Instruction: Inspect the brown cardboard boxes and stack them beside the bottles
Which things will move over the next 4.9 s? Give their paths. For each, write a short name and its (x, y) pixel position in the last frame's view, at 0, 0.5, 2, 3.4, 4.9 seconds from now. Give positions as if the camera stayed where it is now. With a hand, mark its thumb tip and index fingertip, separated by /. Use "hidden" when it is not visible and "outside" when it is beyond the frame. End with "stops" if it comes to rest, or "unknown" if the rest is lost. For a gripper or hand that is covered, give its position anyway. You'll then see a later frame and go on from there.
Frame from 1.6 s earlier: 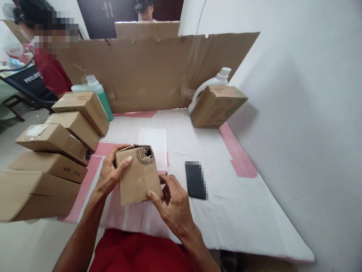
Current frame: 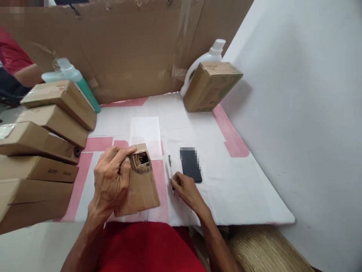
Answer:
small plain cardboard box with torn corner: (137, 184) (138, 182) (137, 185) (130, 184) (137, 181)
pen with black grip: (171, 174) (191, 164) (168, 170) stops
black smartphone: (191, 165) (191, 165) (190, 160) (154, 202) (191, 174)
left hand: (126, 156)/(137, 151) (121, 159)/(133, 151) (125, 159)/(132, 150) (126, 164)/(134, 157) (127, 155)/(135, 148)
right hand: (170, 178)/(174, 184) (175, 163)/(175, 163) (183, 166)/(193, 165) (174, 180)/(141, 189) (201, 160)/(169, 160)

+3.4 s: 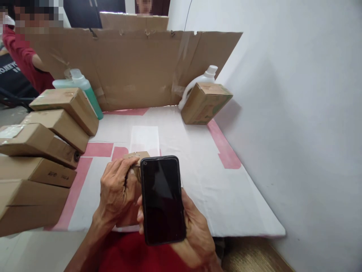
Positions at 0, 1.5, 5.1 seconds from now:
small plain cardboard box with torn corner: (132, 189) (139, 186) (109, 141)
black smartphone: (163, 199) (183, 180) (188, 172)
left hand: (131, 168)/(139, 163) (133, 160)/(139, 154) (163, 160)/(162, 151)
right hand: (176, 184)/(146, 192) (200, 168)/(172, 167) (212, 129)/(211, 122)

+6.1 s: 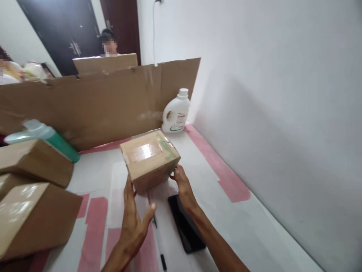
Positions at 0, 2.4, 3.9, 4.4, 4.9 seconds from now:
cardboard box with green print: (150, 159) (112, 198) hidden hidden hidden
left hand: (143, 210)/(122, 186) (86, 202)/(91, 198) outside unknown

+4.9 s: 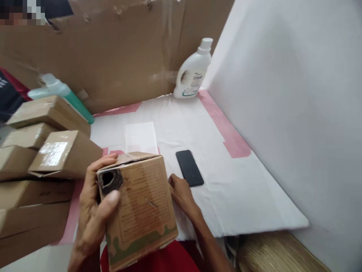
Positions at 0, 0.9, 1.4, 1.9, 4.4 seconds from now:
cardboard box with green print: (135, 211) (141, 221) (130, 215) (130, 216) (117, 228)
pen with black grip: hidden (201, 187) (171, 166) (170, 173) (170, 173)
black smartphone: (189, 168) (189, 168) (189, 168) (188, 166) (155, 231)
right hand: (168, 180)/(169, 185) (149, 194)/(145, 195) (173, 178)/(174, 174) (185, 174)/(195, 169) (192, 195)/(135, 203)

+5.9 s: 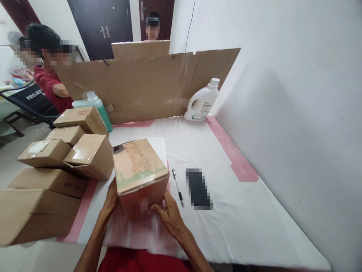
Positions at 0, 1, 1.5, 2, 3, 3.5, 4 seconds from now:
small plain cardboard box with torn corner: (90, 156) (90, 156) (90, 156) (90, 156) (90, 156) (114, 158) (140, 155)
cardboard box with green print: (140, 178) (133, 163) (196, 122) (215, 112) (212, 114) stops
left hand: (121, 178)/(124, 173) (121, 189)/(121, 181) unknown
right hand: (149, 203)/(152, 182) (158, 178)/(158, 167) (211, 140)/(207, 136) (223, 122)/(220, 122) (148, 138)/(146, 140) (130, 150)/(123, 158) (158, 156)/(152, 161)

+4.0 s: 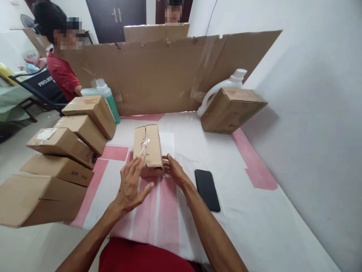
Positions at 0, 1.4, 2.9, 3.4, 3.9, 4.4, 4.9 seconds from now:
small plain cardboard box with torn corner: (148, 150) (156, 165) (156, 188) (154, 184) (160, 191) (162, 191) (157, 188)
pen with black grip: (185, 185) (185, 185) (187, 184) (213, 180) (206, 182) (218, 187) (178, 180)
left hand: (151, 182)/(145, 158) (149, 150)/(148, 143) (166, 161)/(164, 157) (151, 152)/(160, 147) (156, 158)/(165, 150) (160, 159)/(168, 150) (155, 154)/(161, 147)
right hand: (167, 153)/(159, 157) (177, 172)/(178, 186) (188, 172)/(188, 176) (198, 176)/(197, 179) (182, 172)/(182, 171) (189, 182)/(190, 186) (184, 187)/(185, 191)

